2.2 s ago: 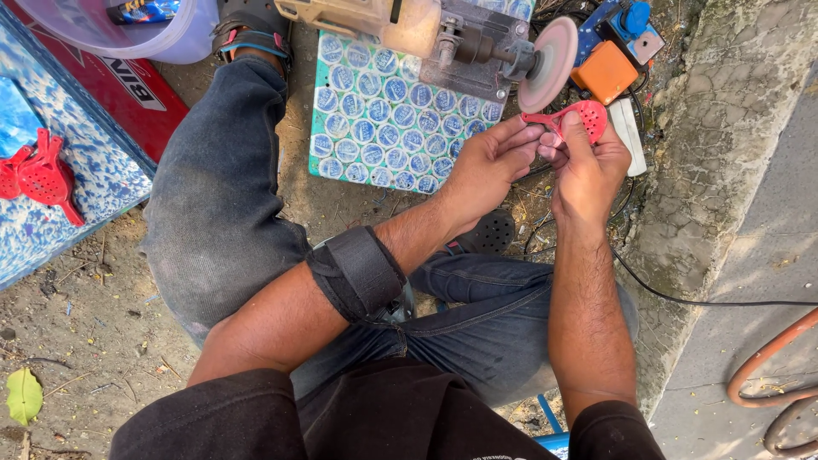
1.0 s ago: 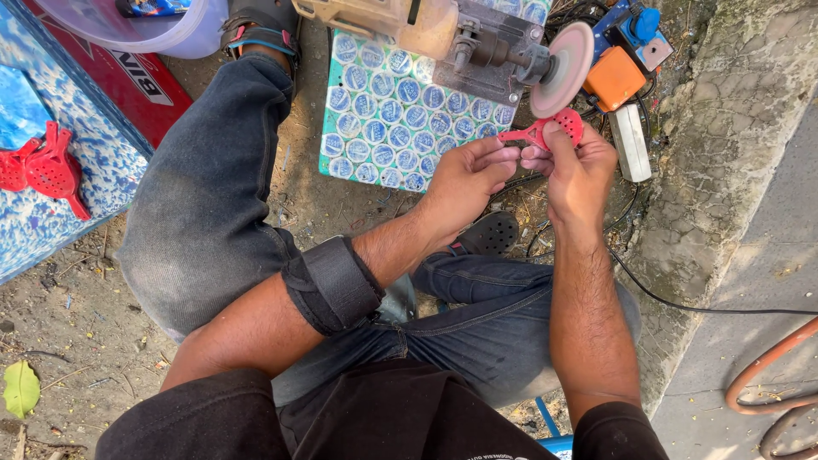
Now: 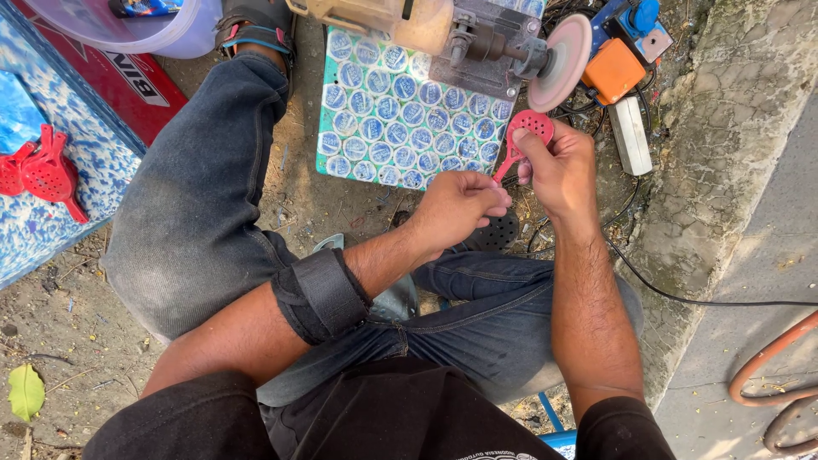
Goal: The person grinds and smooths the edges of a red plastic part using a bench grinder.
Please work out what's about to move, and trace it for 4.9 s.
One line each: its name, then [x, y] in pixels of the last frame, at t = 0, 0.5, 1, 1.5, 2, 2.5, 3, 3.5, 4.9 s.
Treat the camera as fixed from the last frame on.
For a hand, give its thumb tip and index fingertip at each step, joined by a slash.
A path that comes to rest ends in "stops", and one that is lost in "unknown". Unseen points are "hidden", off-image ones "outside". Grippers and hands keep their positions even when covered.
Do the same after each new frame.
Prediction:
red perforated plastic part with handle: [525, 137] [551, 136] [540, 123] [546, 130] [546, 122] [532, 120] [516, 114] [493, 122] [516, 117]
left hand: [501, 195]/[503, 195] [519, 145]/[517, 127] [518, 126]/[516, 113] [528, 126]/[525, 114] [519, 128]/[519, 125] [510, 130]/[507, 130] [497, 126]/[493, 127] [477, 138]/[472, 136] [499, 136]/[492, 129]
right hand: [520, 131]/[516, 135] [548, 131]/[536, 131] [531, 124]/[521, 128] [536, 145]/[531, 141] [556, 129]/[556, 113] [543, 124]/[542, 112] [528, 114]/[526, 120] [505, 123]/[500, 126] [526, 116]/[519, 120]

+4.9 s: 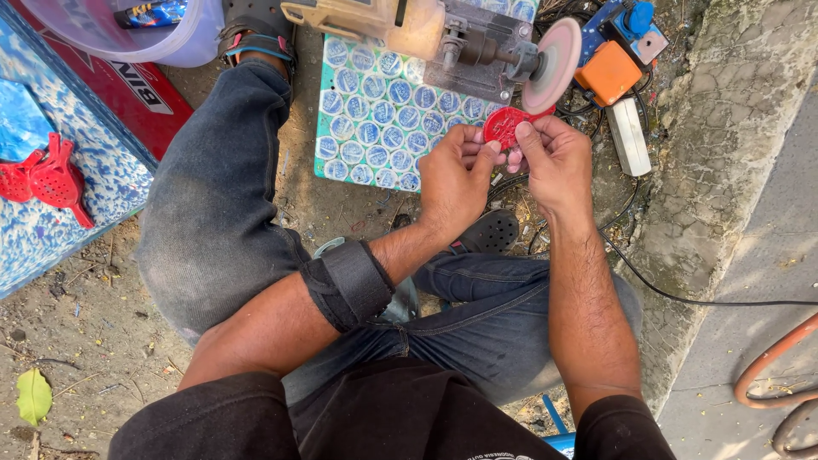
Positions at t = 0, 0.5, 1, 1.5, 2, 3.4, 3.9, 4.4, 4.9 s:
red perforated plastic part with handle: [510, 126] [525, 129] [533, 125] [539, 122] [543, 125] [539, 126] [540, 123] [545, 121] [551, 127]
left hand: [493, 145]/[487, 138] [508, 142]/[502, 142] [531, 162]/[526, 127] [530, 161]/[538, 134] [537, 162]/[546, 140] [536, 161]/[546, 144] [534, 152]/[547, 143] [541, 151]/[550, 145] [542, 152]/[551, 140]
right hand: [520, 125]/[513, 129] [536, 129]/[536, 135] [541, 128]/[550, 132] [544, 126]/[552, 119] [550, 130]/[557, 121] [545, 129]/[554, 120] [545, 129]/[554, 120] [548, 130]/[556, 118] [555, 133]/[564, 128]

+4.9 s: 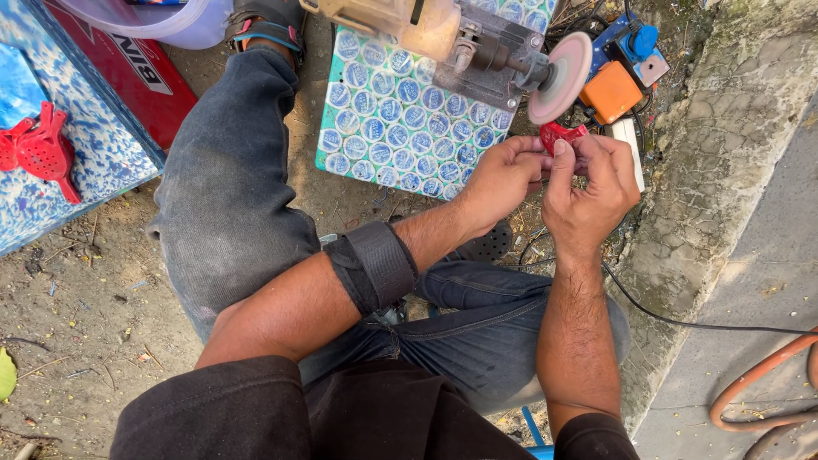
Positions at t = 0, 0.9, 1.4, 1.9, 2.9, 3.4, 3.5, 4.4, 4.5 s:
red perforated plastic part with handle: [559, 135] [547, 129] [551, 135] [573, 156] [549, 130] stops
left hand: [547, 159]/[556, 149] [539, 158]/[547, 159] [540, 157]/[550, 146] [549, 154]/[553, 140] [530, 147]/[548, 156] [539, 147]/[552, 157] stops
right hand: [564, 141]/[574, 136] [551, 139]/[558, 127] [557, 142]/[565, 136] [581, 158]/[589, 154] [555, 140]/[565, 128] [559, 142]/[568, 131] [561, 140]/[570, 136] [562, 140]/[572, 138] [555, 140]/[565, 134]

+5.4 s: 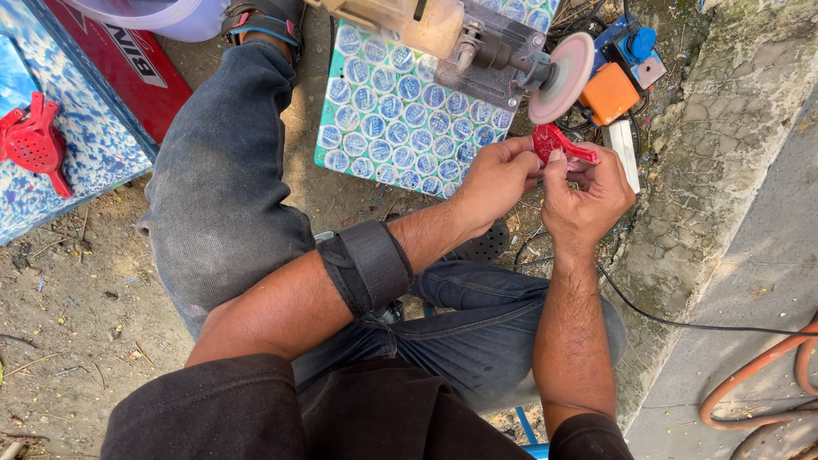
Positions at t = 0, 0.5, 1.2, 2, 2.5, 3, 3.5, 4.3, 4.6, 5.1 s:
red perforated plastic part with handle: [556, 144] [560, 146] [555, 144] [558, 146] [553, 146] [563, 156] [541, 151] [563, 152] [551, 143] [542, 140]
left hand: [536, 159]/[551, 143] [539, 155]/[551, 140] [536, 159]/[550, 151] [538, 154]/[551, 141] [537, 154]/[554, 147] [540, 148]/[553, 136] [554, 174]/[536, 133] [528, 143]/[533, 148] [524, 146]/[525, 140] [516, 141]/[517, 137]
right hand: [558, 150]/[570, 147] [560, 152]/[575, 149] [556, 150]/[569, 147] [557, 154]/[571, 153] [552, 152]/[569, 148] [560, 159]/[578, 161] [543, 166]/[559, 157] [564, 156]/[591, 139] [561, 142]/[587, 115] [552, 130]/[570, 103]

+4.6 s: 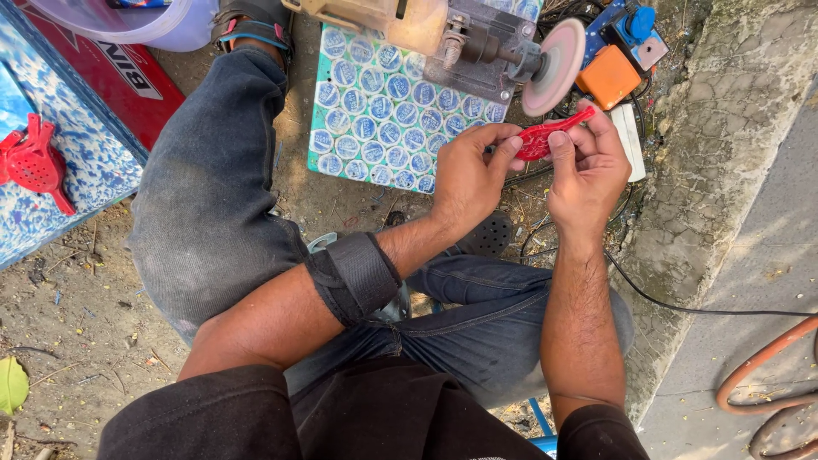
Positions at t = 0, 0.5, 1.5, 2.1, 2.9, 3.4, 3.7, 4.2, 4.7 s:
red perforated plastic part with handle: [544, 135] [535, 132] [530, 133] [534, 132] [551, 134] [542, 137] [521, 136] [505, 145] [531, 170]
left hand: [516, 140]/[517, 133] [508, 135]/[509, 131] [503, 131]/[506, 131] [507, 131]/[508, 129] [521, 144]/[522, 130] [519, 149]/[512, 133] [507, 143]/[504, 130] [493, 149]/[486, 143] [519, 169]/[511, 164]
right hand: [555, 133]/[580, 104] [544, 122]/[562, 93] [541, 121]/[558, 94] [545, 120]/[560, 96] [560, 135]/[577, 116] [553, 132]/[563, 113] [533, 130]/[548, 99] [519, 138]/[526, 116] [544, 159]/[548, 139]

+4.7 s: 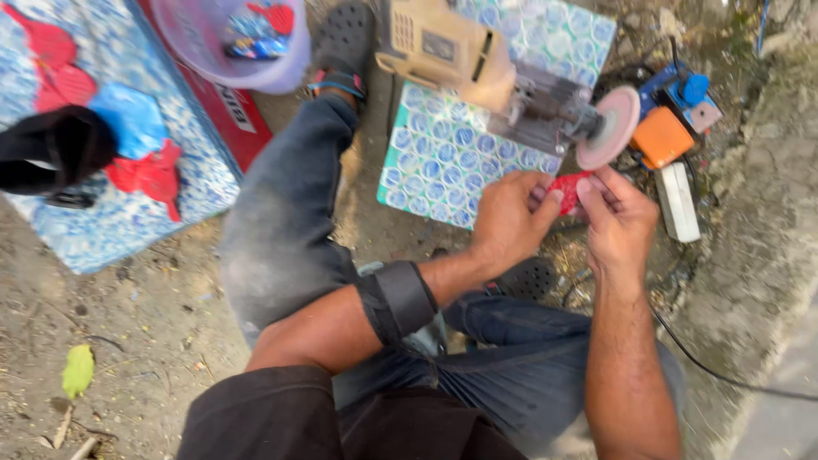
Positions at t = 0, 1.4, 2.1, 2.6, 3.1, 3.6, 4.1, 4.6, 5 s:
red perforated plastic part with handle: [569, 193] [557, 151] [559, 147] [558, 142] [551, 144] [556, 148] [562, 143] [552, 145] [556, 149]
left hand: [557, 192]/[549, 186] [550, 149]/[543, 145] [558, 149]/[551, 142] [556, 141]/[549, 132] [551, 137]/[541, 131] [554, 153]/[550, 140] [561, 156]/[562, 139] [556, 154]/[554, 140] [551, 155]/[551, 139]
right hand: [583, 182]/[588, 162] [571, 143]/[573, 122] [574, 141]/[571, 122] [569, 147]/[564, 131] [561, 152]/[555, 138] [560, 158]/[554, 145] [559, 153]/[558, 139] [552, 154]/[550, 145] [559, 156]/[567, 138]

